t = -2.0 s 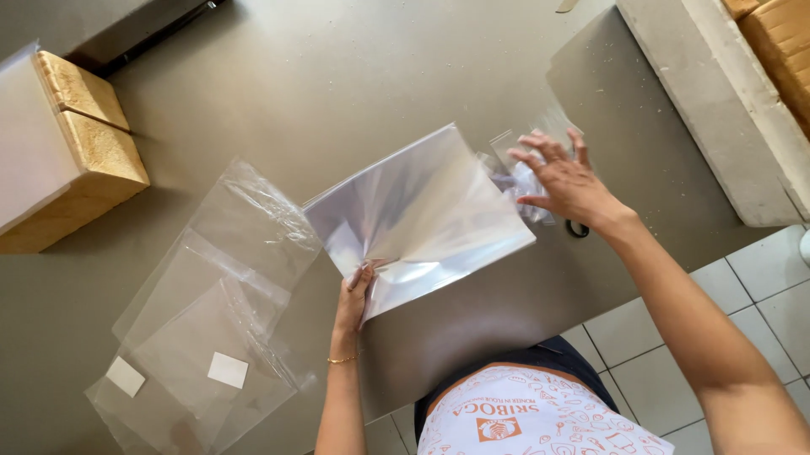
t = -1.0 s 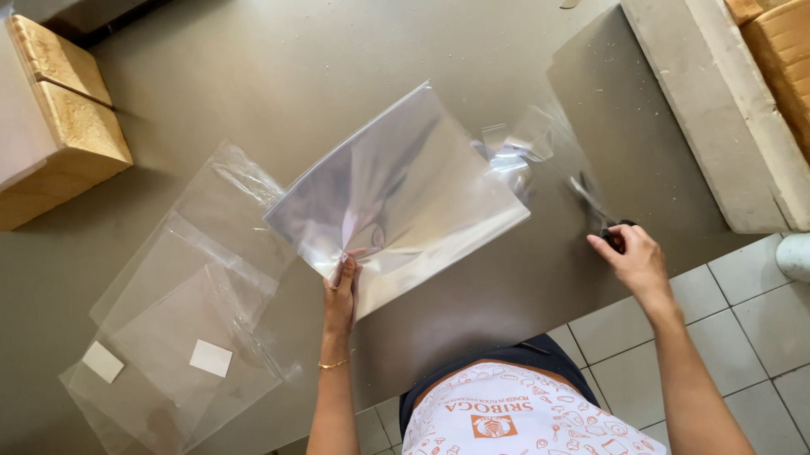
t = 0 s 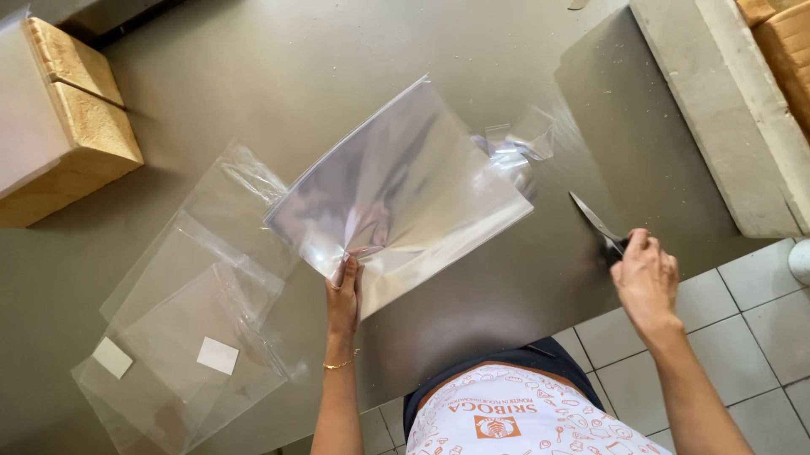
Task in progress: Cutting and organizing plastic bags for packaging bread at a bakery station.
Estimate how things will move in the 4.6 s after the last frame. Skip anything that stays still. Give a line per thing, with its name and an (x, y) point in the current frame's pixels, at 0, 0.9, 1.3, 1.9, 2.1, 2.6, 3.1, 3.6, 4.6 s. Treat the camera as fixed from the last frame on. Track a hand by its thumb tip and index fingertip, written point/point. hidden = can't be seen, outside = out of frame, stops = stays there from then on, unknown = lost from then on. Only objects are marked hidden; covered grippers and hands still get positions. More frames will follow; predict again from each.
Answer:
stack of clear plastic bags: (399, 196) (411, 207) (405, 205) (406, 206) (408, 206) (411, 211) (409, 209) (410, 210) (416, 220)
black-handled scissors: (605, 233) (544, 261) (544, 263) (542, 267) (541, 264) (535, 263) (531, 258) stops
left hand: (352, 264)/(358, 255) (355, 265)/(357, 272) (348, 267)/(355, 265) (348, 267)/(352, 265) (350, 262)/(355, 264) (353, 263)/(364, 256) (351, 264)/(359, 257) stops
right hand: (625, 260)/(637, 238) (551, 291)/(530, 277) (545, 292)/(531, 290) (543, 296)/(532, 297) (541, 294)/(530, 295) (532, 292)/(522, 292) (526, 290)/(520, 292) (522, 289)/(519, 294) (519, 284)/(521, 296)

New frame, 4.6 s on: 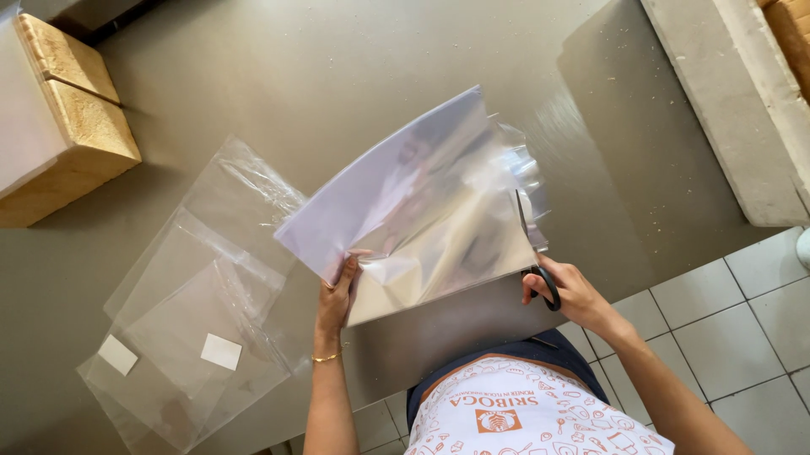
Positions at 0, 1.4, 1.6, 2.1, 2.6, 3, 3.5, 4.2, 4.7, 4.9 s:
stack of clear plastic bags: (415, 212) (415, 213) (414, 214) (414, 216) (422, 224) (418, 222) (416, 224) stops
black-handled scissors: (532, 246) (529, 243) (528, 244) (527, 243) (529, 240) (527, 239) (526, 237) (523, 232) (517, 226) (515, 224)
left hand: (352, 263)/(359, 255) (353, 263)/(359, 258) (350, 263)/(356, 257) (352, 267)/(358, 259) (352, 268)/(359, 265) (353, 264)/(359, 268) stops
right hand: (519, 276)/(521, 287) (515, 273)/(523, 291) (516, 274)/(526, 292) (516, 272)/(518, 287) (519, 270)/(511, 277) (513, 267)/(521, 287) (515, 267)/(514, 271) (513, 261)/(512, 261) (505, 251)/(519, 267) (501, 249)/(513, 258)

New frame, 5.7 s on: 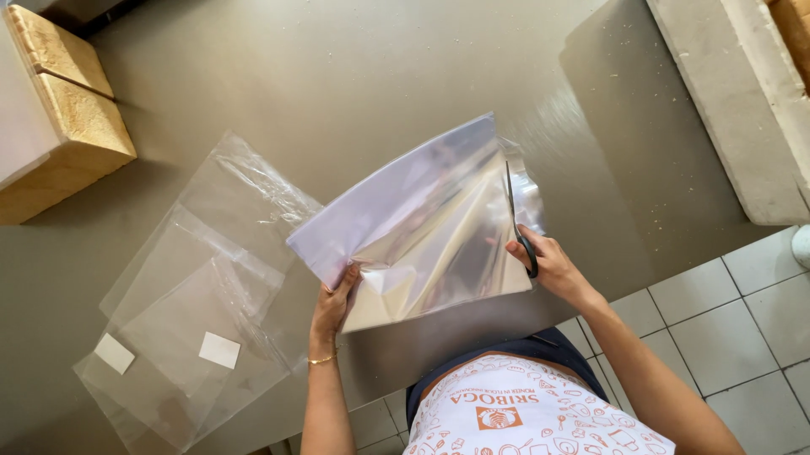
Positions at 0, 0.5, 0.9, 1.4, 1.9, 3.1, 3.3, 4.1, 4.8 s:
black-handled scissors: (514, 217) (512, 215) (511, 214) (509, 212) (508, 209) (507, 203) (506, 201) (509, 198) (511, 192)
left hand: (353, 269)/(357, 268) (351, 269)/(355, 271) (350, 269)/(356, 273) (350, 273)/(356, 275) (352, 274)/(358, 278) (353, 276)/(356, 285) (352, 276)/(355, 284) (355, 277)/(356, 290) (361, 281)/(361, 290)
right hand: (500, 242)/(520, 255) (495, 237)/(516, 249) (498, 241)/(520, 257) (498, 237)/(512, 248) (496, 232)/(508, 243) (496, 227)/(510, 241) (494, 228)/(510, 243) (496, 224)/(512, 241) (499, 217)/(515, 235)

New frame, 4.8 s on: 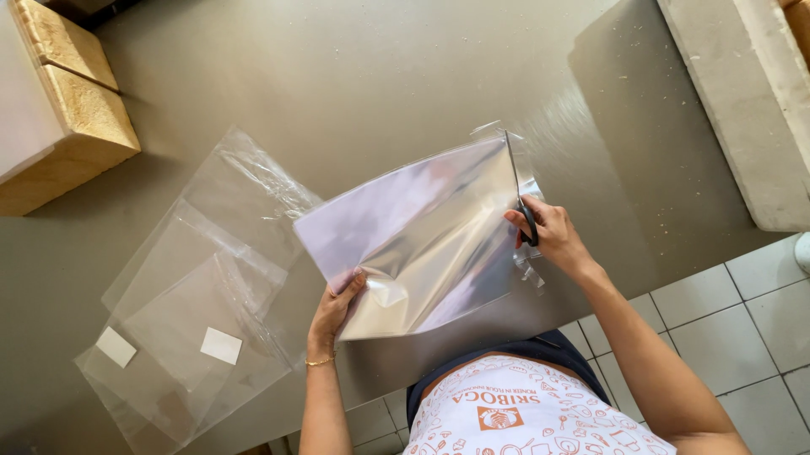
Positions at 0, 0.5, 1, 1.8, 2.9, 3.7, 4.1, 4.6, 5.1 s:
stack of clear plastic bags: (411, 238) (413, 240) (414, 243) (416, 243) (363, 247) (403, 304) (395, 303) (410, 263) (431, 258)
black-handled scissors: (518, 188) (519, 185) (520, 180) (524, 179) (592, 173) (570, 170) stops
left hand: (364, 275)/(364, 285) (365, 277)/(366, 284) (367, 280)/(368, 287) (367, 278)/(369, 285) (342, 307)/(352, 307) (343, 365)/(345, 353) (331, 344)/(336, 331) (258, 330)/(224, 335) (258, 328)/(255, 326)
right hand: (505, 213)/(521, 232) (506, 209)/(519, 228) (509, 204)/(524, 218) (511, 196)/(522, 212) (594, 207)/(623, 172) (446, 253)/(447, 258) (445, 259)/(446, 266) (454, 251)/(446, 234) (478, 235)/(471, 221)

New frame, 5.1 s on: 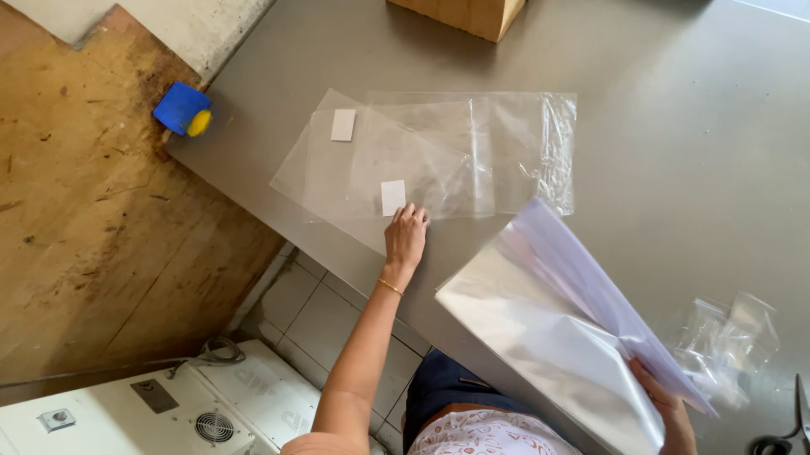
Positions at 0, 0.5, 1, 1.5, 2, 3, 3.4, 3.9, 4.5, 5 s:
stack of clear plastic bags: (570, 329) (594, 304) (585, 298) (521, 288) (530, 302) (550, 312) (587, 307) (568, 286) (557, 283) (599, 280)
clear plastic sleeve with white label: (370, 177) (382, 189) (380, 189) (400, 186) (392, 206) (415, 188) (411, 185) (426, 188) stops
left hand: (427, 222)/(426, 219) (450, 234)/(439, 239) (435, 238)/(453, 228) (459, 235)/(472, 211) (462, 225)/(479, 207) (472, 219)/(497, 209) (475, 230)/(497, 218) (534, 297)/(524, 287) (497, 288)/(495, 284) (611, 339)/(600, 296)
right hand: (636, 362)/(634, 346) (631, 364)/(624, 349) (627, 353)/(618, 338) (570, 332)/(557, 333) (591, 346)/(585, 323) (618, 364)/(610, 335) (656, 369)/(656, 350) (599, 347)/(605, 338) (602, 295)/(613, 280) (589, 287)/(601, 292)

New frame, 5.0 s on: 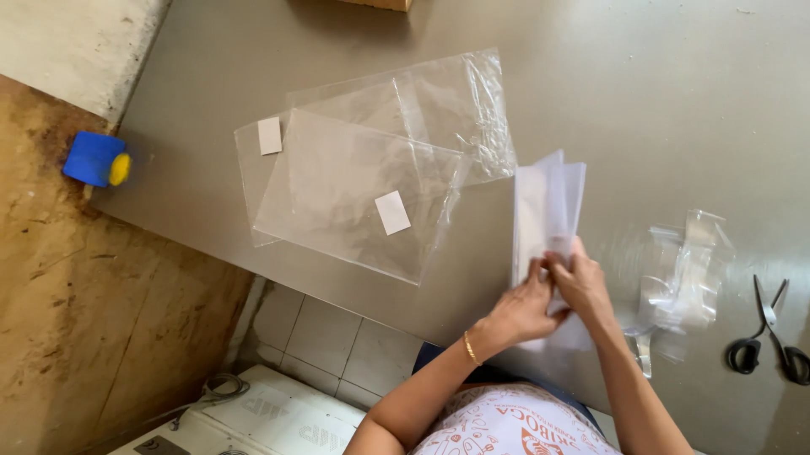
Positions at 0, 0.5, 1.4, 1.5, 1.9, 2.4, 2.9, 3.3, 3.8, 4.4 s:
stack of clear plastic bags: (548, 250) (585, 261) (530, 312) (528, 305) (509, 291) (516, 268) (485, 283) (484, 274) (481, 267) (455, 231)
clear plastic sleeve with white label: (358, 196) (358, 199) (388, 193) (416, 172) (384, 163) (389, 163) (414, 234) (432, 240) (446, 210) (432, 208)
left hand: (569, 310)/(552, 267) (437, 236)/(428, 238) (451, 243)/(455, 229) (452, 247)/(459, 222) (465, 257)/(478, 212) (455, 251)/(471, 202) (510, 283)/(534, 239) (488, 300)/(513, 258) (491, 292)/(505, 250) (500, 297)/(508, 255)
right hand: (541, 258)/(555, 258) (596, 267)/(593, 260) (522, 298)/(523, 290) (521, 287)/(523, 277) (511, 280)/(509, 268) (528, 269)/(522, 263) (503, 285)/(507, 291) (517, 300)/(525, 267) (569, 300)/(554, 279) (508, 280)/(505, 287)

